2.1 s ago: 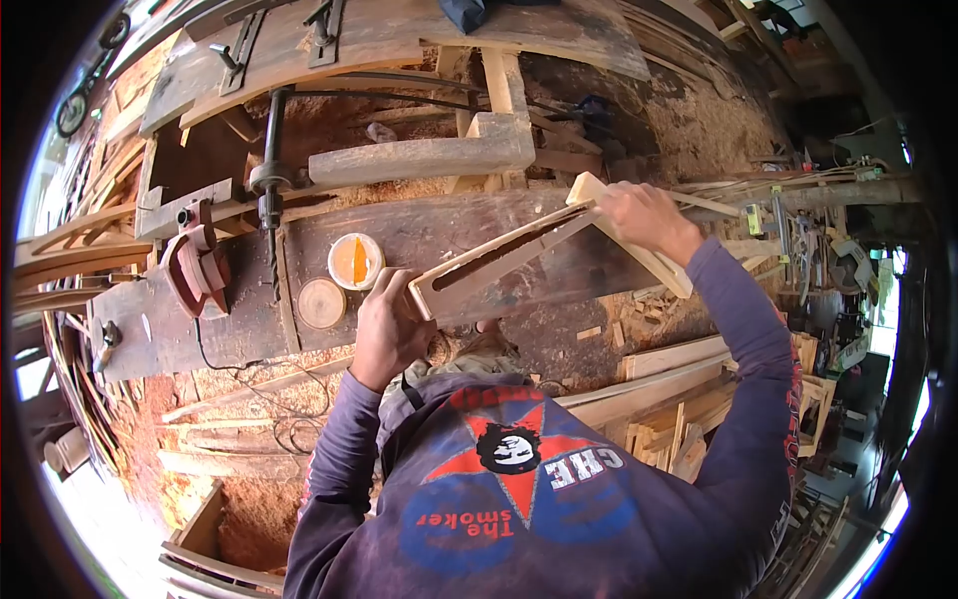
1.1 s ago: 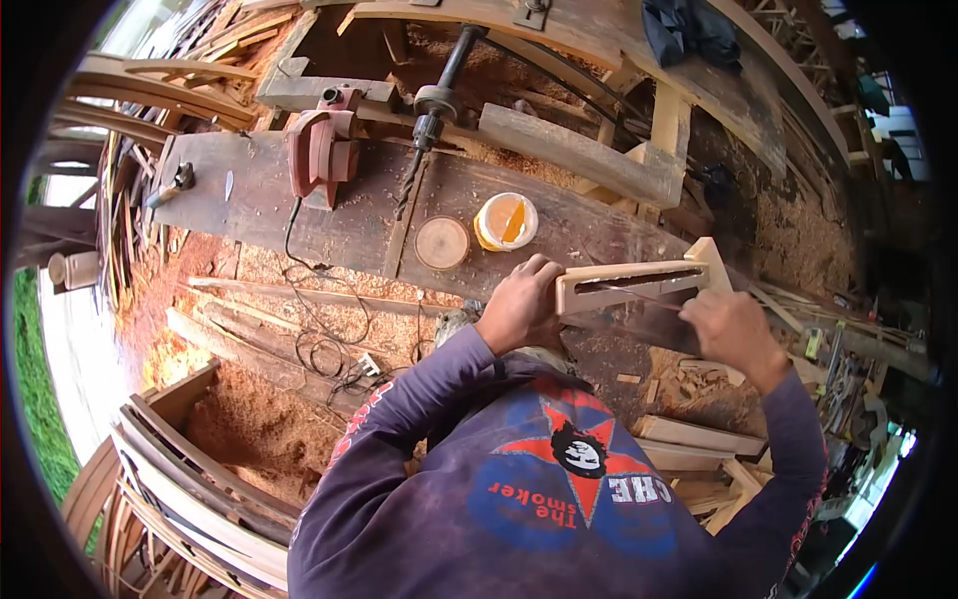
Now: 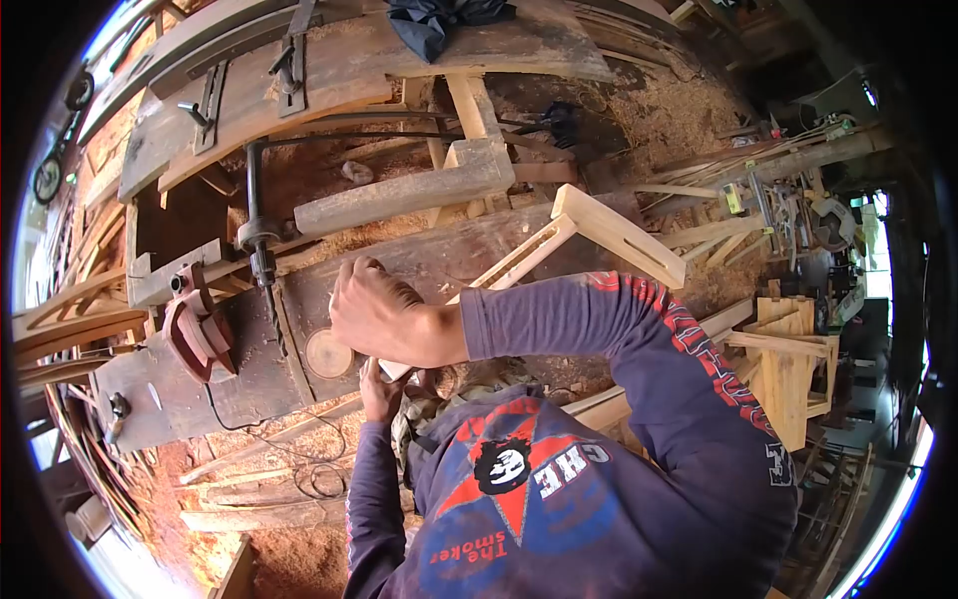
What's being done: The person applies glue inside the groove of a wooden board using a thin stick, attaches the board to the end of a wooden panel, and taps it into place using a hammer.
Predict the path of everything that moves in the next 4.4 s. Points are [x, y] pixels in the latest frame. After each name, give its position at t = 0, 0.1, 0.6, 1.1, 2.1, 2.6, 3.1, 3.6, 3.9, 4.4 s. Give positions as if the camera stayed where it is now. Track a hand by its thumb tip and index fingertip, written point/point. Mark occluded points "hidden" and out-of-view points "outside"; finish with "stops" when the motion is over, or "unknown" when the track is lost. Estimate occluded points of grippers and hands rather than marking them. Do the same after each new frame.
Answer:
grooved wooden board: [501, 274] [500, 276] [452, 318] [478, 342] [242, 541] [163, 552] [136, 567] outside outside outside
thin glue stick: hidden hidden [349, 319] [343, 358] hidden hidden hidden hidden hidden hidden
left hand: [409, 370]/[385, 351] [409, 370]/[386, 351] [400, 381]/[378, 346] [447, 402]/[412, 391] outside outside outside outside outside outside
right hand: [371, 318]/[377, 306] [373, 315]/[378, 303] [373, 296]/[379, 292] [400, 367]/[385, 373] [213, 534]/[255, 546] [143, 549]/[167, 555] [135, 571]/[146, 573] outside outside outside

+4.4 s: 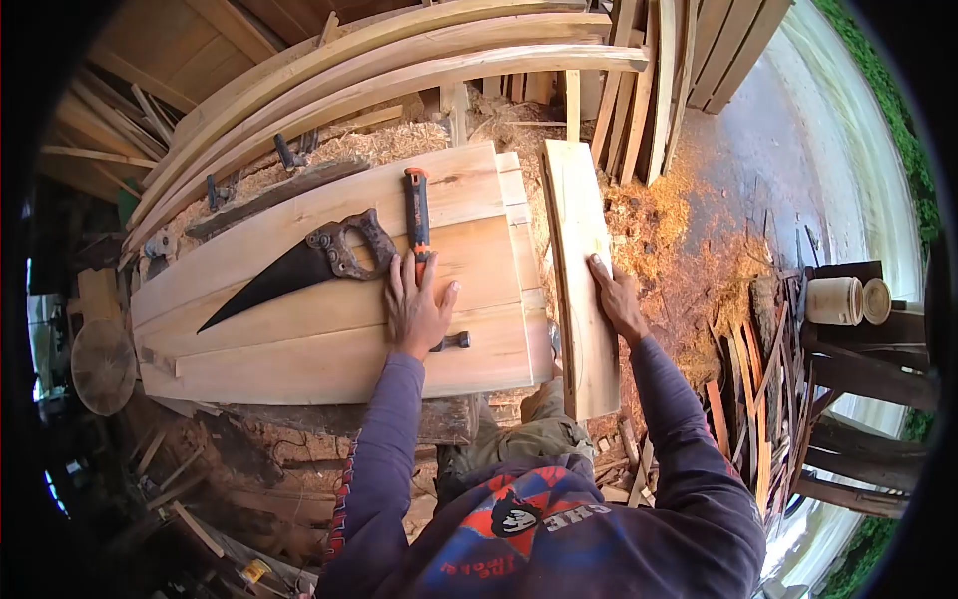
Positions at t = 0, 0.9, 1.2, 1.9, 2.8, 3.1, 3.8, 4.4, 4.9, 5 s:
grooved wooden board: [581, 277] [566, 238] [562, 246] [557, 259] [551, 276] [553, 267] [547, 279] [547, 262] [543, 240] [543, 238]
left hand: [453, 287]/[433, 254] [454, 282]/[438, 250] [451, 282]/[436, 250] [450, 284]/[437, 253] [495, 396]/[495, 395] [492, 366]/[488, 359] [493, 367]/[501, 362] [505, 351]/[504, 368] [477, 178]/[454, 161] unknown
right hand: [596, 258]/[586, 265] [571, 237]/[575, 233] [568, 249]/[576, 244] [559, 254]/[566, 252] [548, 268]/[564, 262] [547, 270]/[564, 259] [545, 252]/[544, 249] [544, 196]/[541, 200] stops

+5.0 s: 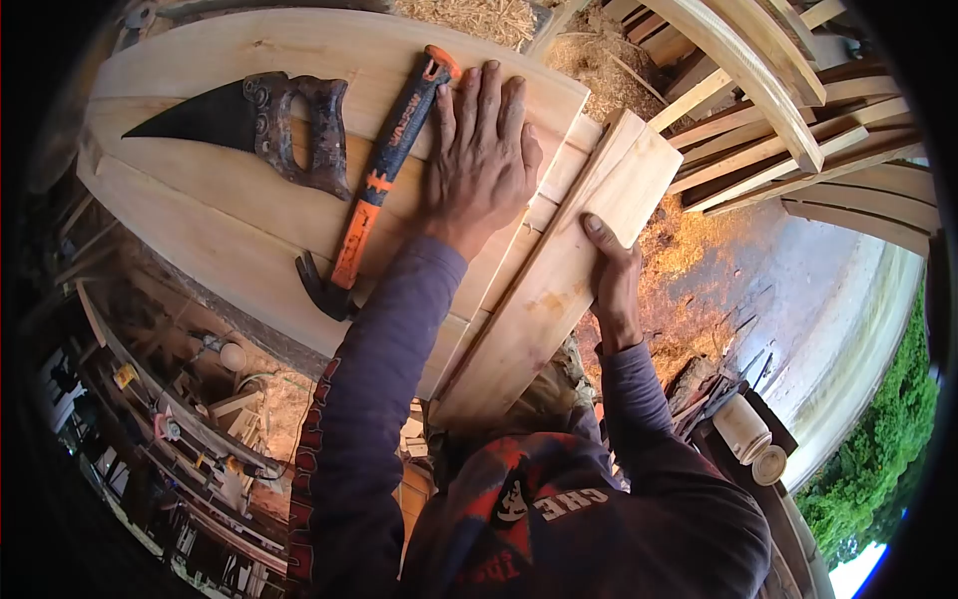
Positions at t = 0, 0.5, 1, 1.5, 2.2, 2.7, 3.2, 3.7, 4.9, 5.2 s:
grooved wooden board: [554, 277] [565, 265] [578, 269] [565, 267] [542, 278] [537, 285] [546, 269] [528, 266] stops
right hand: [590, 220]/[587, 207] [588, 215]/[585, 199] [720, 203]/[671, 178] [729, 139]/[687, 113] [636, 243]/[620, 217] [680, 154]/[664, 137] [687, 103]/[636, 92] [671, 232]/[640, 211] [669, 289]/[646, 277] [614, 252]/[575, 234]

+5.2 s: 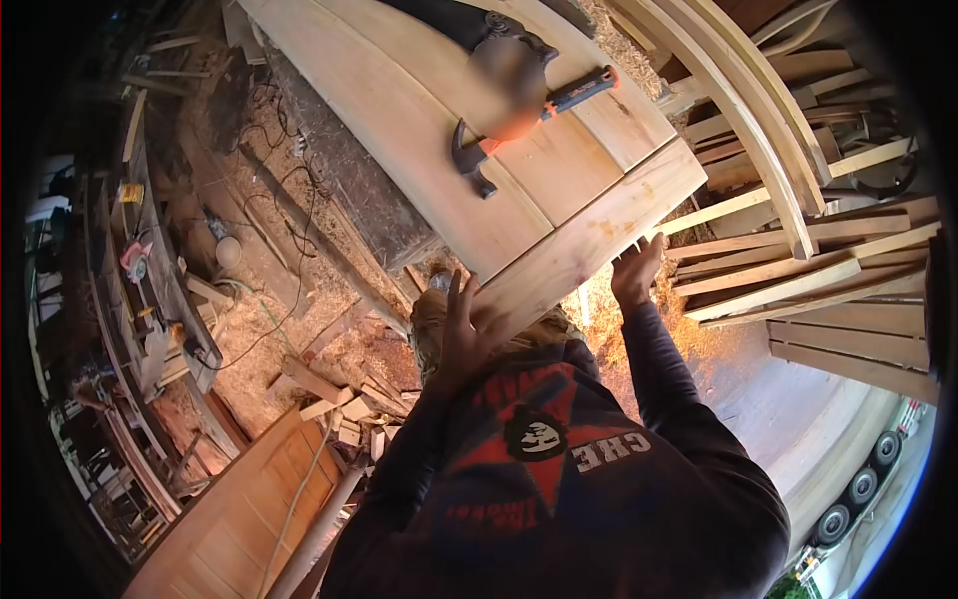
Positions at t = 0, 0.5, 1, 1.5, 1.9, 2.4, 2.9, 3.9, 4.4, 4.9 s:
orange and black claw hammer: [527, 123] [527, 123] [541, 122] [550, 128] [509, 204] [568, 387] [640, 319] [627, 330] [620, 347] [593, 359]
left hand: [512, 318]/[483, 276] [483, 268]/[480, 258] [382, 299]/[390, 295] [331, 311]/[336, 310] [315, 307]/[318, 305] [504, 87]/[514, 67] [649, 84]/[634, 82] stops
right hand: [662, 235]/[633, 226] [577, 204]/[598, 184] [470, 162]/[450, 123] [510, 149]/[494, 134] [458, 194]/[479, 191] [588, 357]/[582, 362] [669, 287]/[663, 289] [644, 293]/[639, 296] [639, 312]/[632, 318] [629, 317]/[622, 322]

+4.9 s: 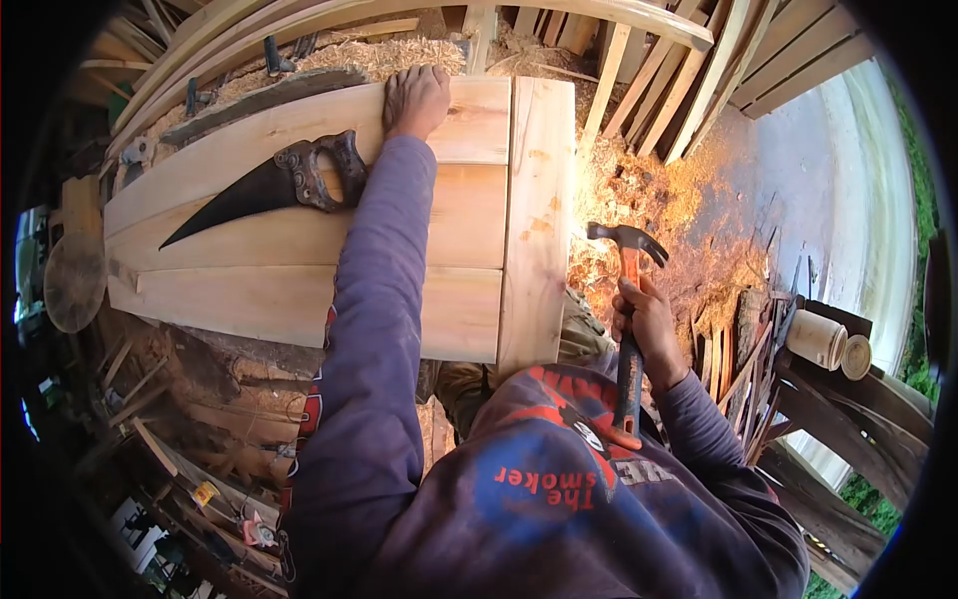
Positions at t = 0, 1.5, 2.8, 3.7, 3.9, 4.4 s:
orange and black claw hammer: [630, 326] [620, 206] [612, 242] [618, 391] [632, 344] [620, 226]
left hand: [440, 68]/[431, 74] [438, 63]/[432, 74] [439, 64]/[430, 74] [501, 335]/[492, 294] [500, 381]/[491, 347] [494, 355]/[481, 344]
right hand: [626, 280]/[624, 289] [608, 182]/[607, 183] [598, 214]/[597, 208] [611, 350]/[611, 348] [625, 301]/[628, 310] [603, 191]/[611, 198]

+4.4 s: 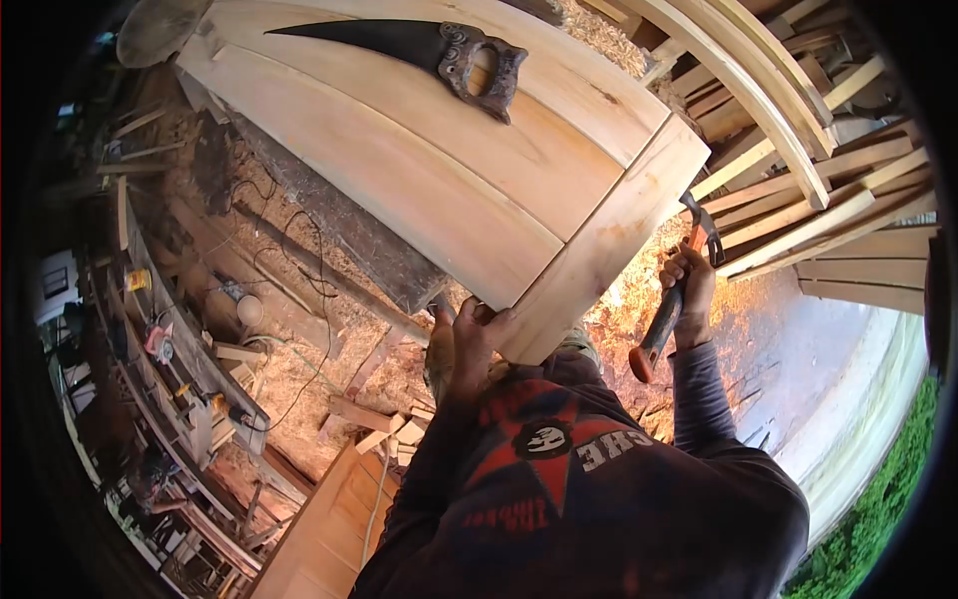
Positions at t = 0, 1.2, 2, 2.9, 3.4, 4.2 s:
orange and black claw hammer: [678, 280] [537, 424] [607, 399] [654, 309] [673, 280] [616, 319]
left hand: [510, 311]/[502, 295] [508, 291]/[508, 282] [487, 333]/[473, 330] [538, 182]/[534, 137] [599, 186]/[609, 152] [544, 245]/[542, 205]
right hand: [684, 245]/[686, 254] [545, 397]/[550, 398] [621, 370]/[625, 374] [655, 283]/[662, 274] [677, 252]/[681, 245] [609, 285]/[626, 266]

